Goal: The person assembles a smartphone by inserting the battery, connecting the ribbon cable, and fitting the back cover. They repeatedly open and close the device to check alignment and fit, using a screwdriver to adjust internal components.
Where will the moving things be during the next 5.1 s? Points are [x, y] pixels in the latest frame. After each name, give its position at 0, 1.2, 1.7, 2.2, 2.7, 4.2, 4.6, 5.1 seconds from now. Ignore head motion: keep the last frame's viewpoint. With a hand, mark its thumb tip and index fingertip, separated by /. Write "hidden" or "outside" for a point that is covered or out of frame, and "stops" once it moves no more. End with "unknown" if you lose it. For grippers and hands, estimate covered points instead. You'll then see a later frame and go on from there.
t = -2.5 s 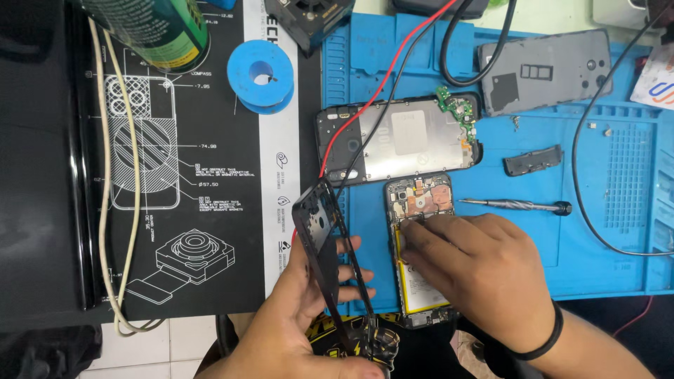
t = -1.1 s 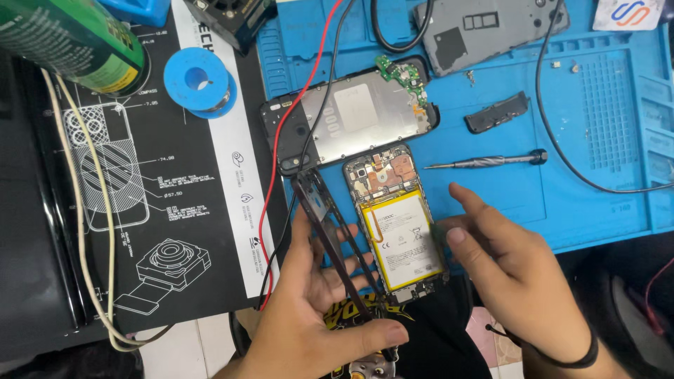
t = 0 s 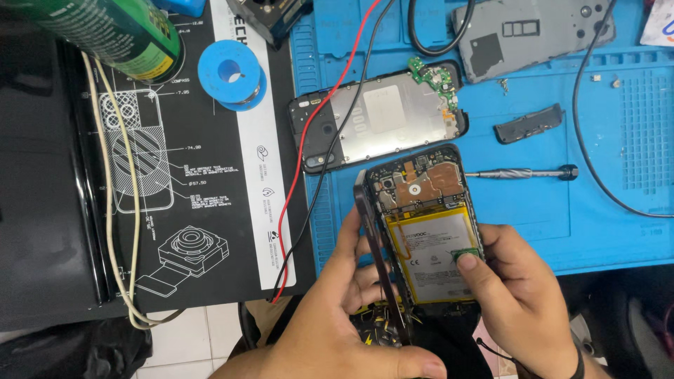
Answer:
black plastic phone frame: [383, 261] [436, 242] [439, 239] [454, 237] [453, 231] [377, 179] [380, 178] [412, 201]
opened smartphone with yellow-edged battery: [429, 226] [436, 231] [434, 234] [444, 234] [440, 230] [365, 183] [370, 182] [406, 204]
left hand: [437, 369]/[357, 203] [386, 258]/[333, 188] [385, 268]/[366, 204] [394, 267]/[405, 261] [391, 252]/[408, 252] [326, 225]/[359, 208] [330, 229]/[359, 205] [359, 228]/[390, 214]
right hand: [465, 260]/[456, 238] [504, 255]/[466, 227] [498, 261]/[467, 233] [514, 249]/[472, 224] [509, 253]/[482, 223] [430, 292]/[459, 232] [447, 289]/[467, 234] [513, 234]/[457, 202]

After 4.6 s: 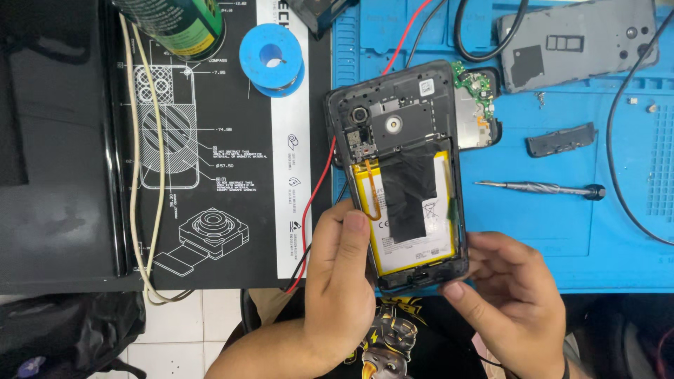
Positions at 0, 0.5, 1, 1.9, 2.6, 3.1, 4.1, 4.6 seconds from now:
black plastic phone frame: [401, 177] [432, 203] [468, 229] [304, 207] [230, 166] [223, 172] stops
opened smartphone with yellow-edged battery: [400, 179] [430, 203] [465, 227] [464, 215] [462, 205] [453, 201] [404, 251] [430, 277]
left hand: [350, 223]/[377, 202] [377, 225]/[407, 214] [416, 228]/[415, 204] [320, 237]/[330, 194] [271, 199]/[222, 157] [387, 257]/[352, 182] [269, 242]/[352, 217] [416, 281]/[415, 243]
right hand: [453, 291]/[477, 239] [527, 242]/[470, 207] [521, 268]/[448, 226] [495, 271]/[457, 201] [506, 244]/[465, 186] [513, 232]/[452, 189] [500, 215]/[490, 149] [453, 254]/[459, 197]

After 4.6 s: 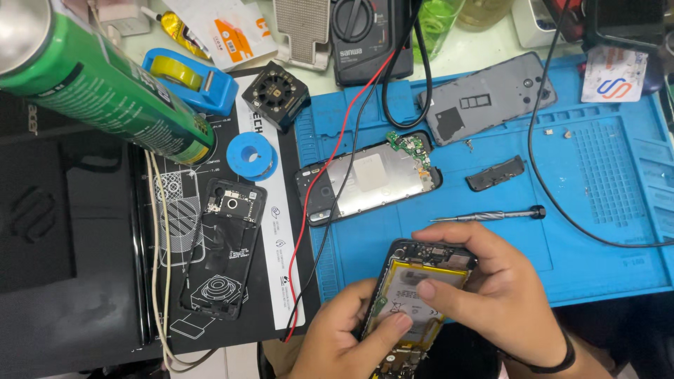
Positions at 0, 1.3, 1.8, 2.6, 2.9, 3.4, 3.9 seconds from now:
left hand: [403, 321]/[400, 286] [404, 329]/[406, 292] [408, 329]/[407, 292] [411, 328]/[410, 295] [410, 329]/[411, 296] [407, 339]/[406, 300] [403, 337]/[399, 300]
right hand: [425, 291]/[422, 239] [432, 292]/[436, 249] [447, 290]/[460, 272] [445, 283]/[454, 267] [449, 287]/[453, 273] [447, 299]/[461, 259] [439, 300]/[459, 282]

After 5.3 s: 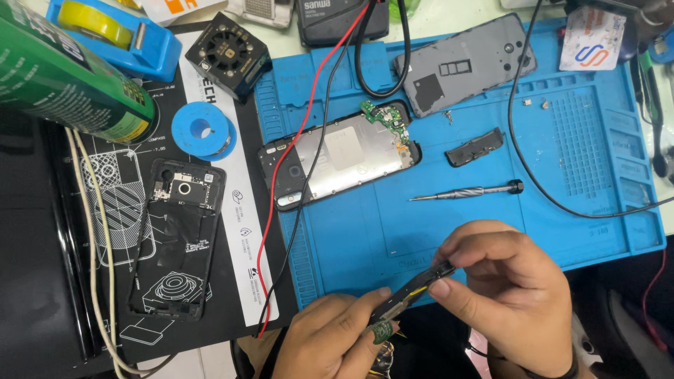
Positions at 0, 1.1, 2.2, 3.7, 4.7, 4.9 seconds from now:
left hand: [378, 331]/[384, 292] [389, 321]/[385, 285] [389, 321]/[383, 282] [397, 314]/[388, 276] [407, 298]/[379, 274] [412, 300]/[380, 287]
right hand: [437, 291]/[457, 260] [428, 285]/[438, 276] [433, 267]/[444, 259] [431, 275]/[438, 253] [429, 286]/[443, 260] [427, 293]/[443, 267]

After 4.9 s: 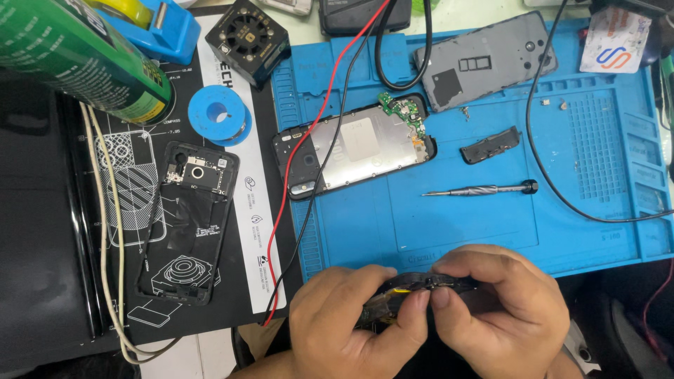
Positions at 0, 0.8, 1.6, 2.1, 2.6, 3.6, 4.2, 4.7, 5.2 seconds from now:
opened smartphone with yellow-edged battery: [392, 298] [387, 302] [388, 299] [403, 284] [382, 268] [392, 257] stops
left hand: [421, 295]/[390, 280] [416, 300]/[378, 292] [414, 298]/[387, 275] [433, 315]/[397, 229] [399, 306]/[423, 206] [344, 334]/[329, 284] [223, 290]/[167, 242] [229, 264]/[130, 179] [199, 268]/[128, 194]
right hand: [436, 289]/[453, 264] [427, 297]/[443, 271] [433, 286]/[447, 267] [439, 267]/[447, 251] [494, 203]/[498, 181] [475, 223]/[471, 201] [465, 233]/[476, 215] [430, 267]/[420, 208] [455, 257]/[447, 205]

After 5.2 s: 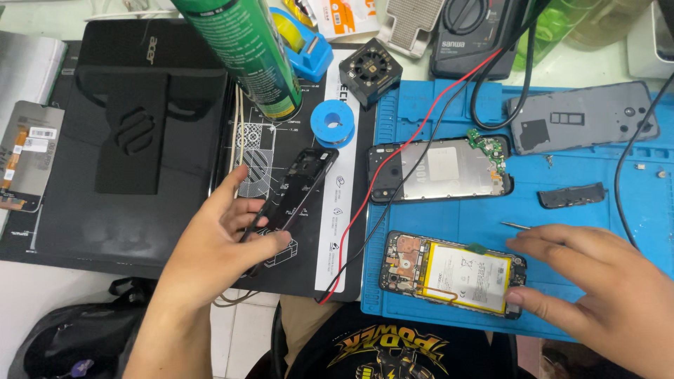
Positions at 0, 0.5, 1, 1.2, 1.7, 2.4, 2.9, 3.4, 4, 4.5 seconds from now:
black plastic phone frame: [292, 205] [311, 199] [368, 195] [370, 201] [334, 216] [294, 253] [374, 262] [418, 258] [420, 262] [444, 255]
opened smartphone with yellow-edged battery: [453, 274] [451, 277] [455, 275] [454, 274] [450, 275] [446, 283] [480, 245] [473, 235] [474, 246] [481, 245]
left hand: [284, 240]/[246, 170] [276, 249]/[304, 182] [371, 256]/[355, 151] [384, 274]/[369, 163] [361, 298]/[352, 181] [315, 315]/[304, 219] [382, 323]/[375, 213] [422, 324]/[403, 199] [425, 333]/[412, 202] [454, 341]/[427, 206]
right hand: [516, 298]/[516, 245] [480, 286]/[478, 249] [402, 283]/[404, 264] [405, 290]/[405, 275] [456, 294]/[464, 254] [456, 320]/[453, 251] [480, 275]/[487, 226] [476, 271]/[488, 219] [496, 262]/[491, 228] [496, 275]/[501, 235]

